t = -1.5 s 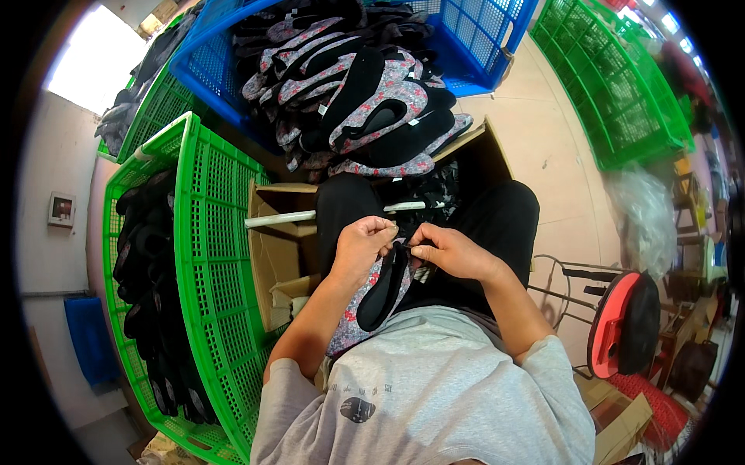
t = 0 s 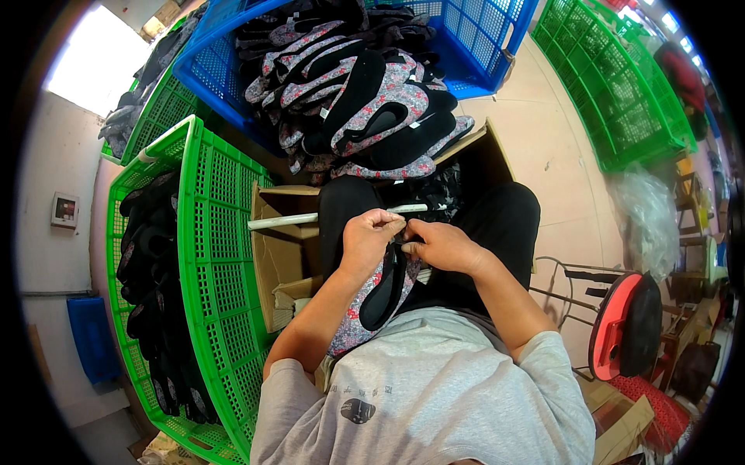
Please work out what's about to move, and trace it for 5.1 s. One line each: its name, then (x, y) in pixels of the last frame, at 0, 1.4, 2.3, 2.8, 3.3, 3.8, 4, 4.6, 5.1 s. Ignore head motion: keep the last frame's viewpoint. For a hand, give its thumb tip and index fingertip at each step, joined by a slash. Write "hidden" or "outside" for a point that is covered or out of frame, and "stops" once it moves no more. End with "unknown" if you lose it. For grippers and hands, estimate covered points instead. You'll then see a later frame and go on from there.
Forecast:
small dark scissors: (407, 239) (422, 239) (430, 258) (419, 253) (417, 247) (417, 245) (417, 245) (426, 245) (427, 246)
left hand: (401, 223)/(401, 221) (400, 239)/(401, 239) (416, 236)/(413, 240) (417, 231)/(415, 234) (420, 230)/(418, 235) (420, 230)/(418, 235) (420, 229)/(419, 236) (411, 216)/(416, 215) (407, 241)/(399, 240)
right hand: (408, 247)/(411, 238) (420, 239)/(418, 231) (439, 260)/(435, 262) (422, 255)/(421, 257) (418, 251)/(418, 254) (417, 250)/(418, 252) (418, 249)/(418, 252) (429, 242)/(428, 247) (431, 240)/(428, 244)

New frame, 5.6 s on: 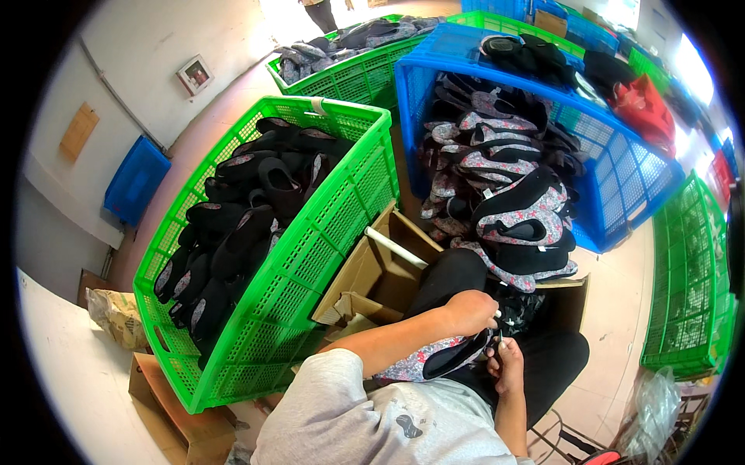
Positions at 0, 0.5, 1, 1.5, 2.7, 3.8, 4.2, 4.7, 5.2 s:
small dark scissors: (498, 342) (496, 341) (495, 341) (492, 341) (492, 339) (492, 339) (489, 332) (487, 331) (496, 330)
left hand: (490, 325)/(482, 320) (489, 322)/(483, 319) (482, 320)/(479, 319) (489, 314)/(483, 311) (485, 319)/(482, 317) (472, 334)/(466, 324) (473, 328)/(468, 322) stops
right hand: (503, 342)/(497, 342) (502, 341)/(496, 342) (499, 342)/(494, 342) (499, 342)/(494, 342) (498, 342)/(493, 342) (495, 344)/(492, 334) (489, 340)/(490, 329) (488, 339)/(491, 328) (497, 335)/(494, 331)

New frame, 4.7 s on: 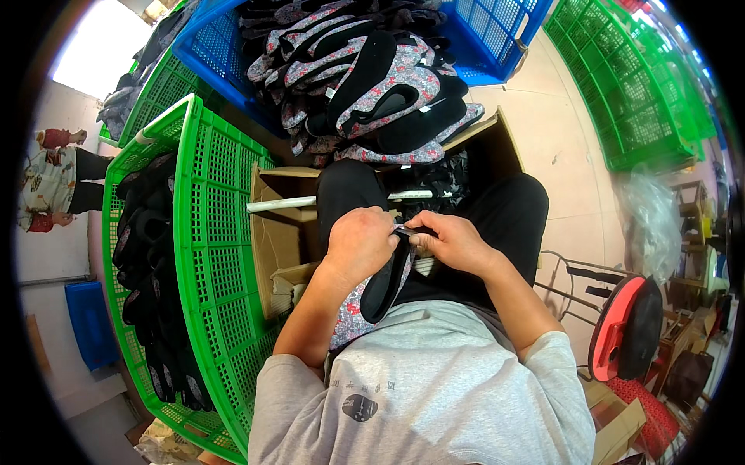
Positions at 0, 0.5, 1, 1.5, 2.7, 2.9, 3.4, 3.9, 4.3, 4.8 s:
small dark scissors: (411, 232) (422, 224) (419, 237) (414, 240) (422, 231) (413, 228) (453, 206) (427, 224) hidden hidden
left hand: (392, 237)/(384, 236) (389, 239)/(385, 229) (386, 237)/(388, 226) (387, 236)/(389, 227) (392, 243)/(392, 229) (390, 240)/(390, 227) (387, 242)/(385, 230) (383, 246)/(377, 224) (380, 240)/(371, 217) (383, 238)/(384, 224)
right hand: (417, 241)/(413, 226) (426, 229)/(421, 226) (421, 241)/(415, 238) (414, 242)/(411, 241) (413, 239)/(409, 227) (402, 238)/(401, 229) (438, 207)/(440, 212) (417, 239)/(425, 210) (385, 266)/(404, 217) (399, 249)/(406, 221)

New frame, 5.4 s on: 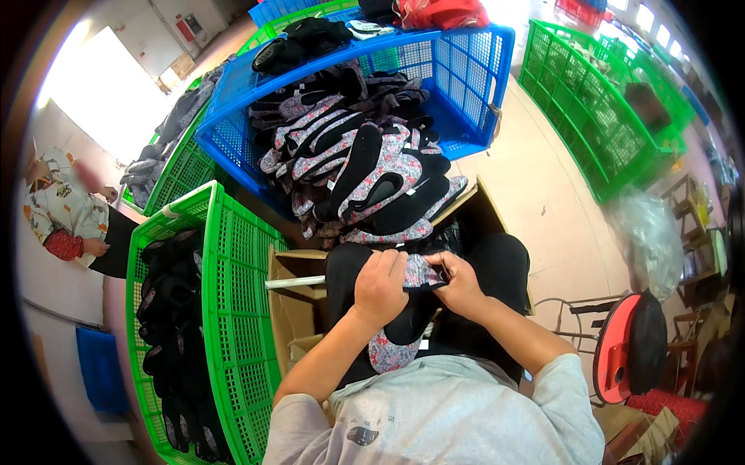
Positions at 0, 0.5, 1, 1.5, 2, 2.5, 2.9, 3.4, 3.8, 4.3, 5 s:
floral fabric shoe upper with black sole: (404, 312) (396, 333) (403, 329) (415, 313) (382, 328) (385, 331) (384, 335) (379, 334) (373, 324) stops
small dark scissors: hidden (431, 299) (427, 292) (422, 301) (418, 310) (413, 314) (407, 307) (402, 309) (401, 307) (401, 306) (397, 298)
left hand: (397, 282)/(405, 256) (392, 314)/(395, 303) (396, 310)/(412, 309) (420, 302)/(423, 287) (392, 286)/(382, 297) (391, 289)/(382, 291) (377, 298)/(368, 293) (375, 300)/(375, 289) (372, 290)/(381, 285) (378, 290)/(378, 287) (384, 287)/(383, 284)
right hand: (427, 284)/(423, 264) (431, 313)/(419, 305) (410, 305)/(410, 304) (414, 298)/(409, 296) (404, 324)/(405, 316) (401, 323)/(415, 324) (395, 319)/(404, 320) (390, 320)/(399, 318) (388, 320)/(399, 318) (388, 319)/(399, 319) (398, 305)/(403, 298)

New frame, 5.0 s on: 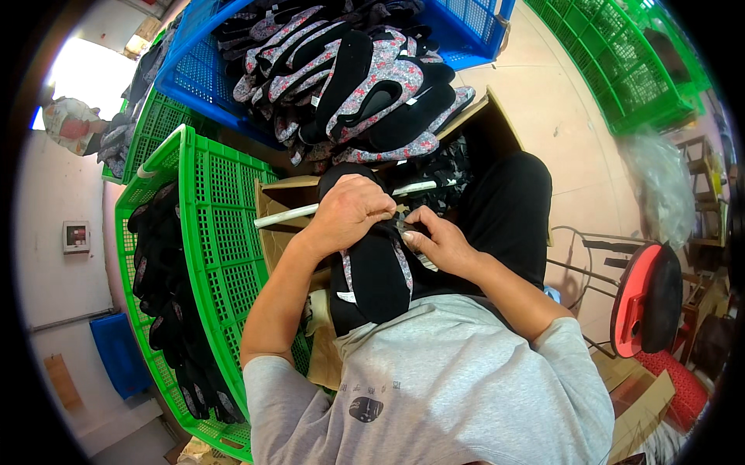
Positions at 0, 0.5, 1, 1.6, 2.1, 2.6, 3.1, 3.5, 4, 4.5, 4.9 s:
floral fabric shoe upper with black sole: (376, 265) (376, 264) (376, 264) (376, 263) (386, 260) (389, 258) (396, 252) (398, 245) (405, 244) stops
small dark scissors: (404, 227) (400, 224) (411, 227) (419, 232) (420, 233) (425, 240) (432, 233) stops
left hand: (387, 215)/(387, 212) (390, 213)/(386, 211) (403, 189)/(406, 181) (341, 246)/(339, 230) (374, 255)/(361, 249) (364, 260)/(356, 260) (372, 254)/(362, 251) (377, 246)/(369, 241) (392, 247)/(399, 241) (393, 245)/(400, 243) (394, 243)/(400, 247)
right hand: (406, 236)/(410, 226) (401, 233)/(403, 231) (404, 238)/(407, 228) (400, 251)/(408, 239) (401, 251)/(411, 242) (409, 256)/(411, 246) (416, 251)/(417, 245) stops

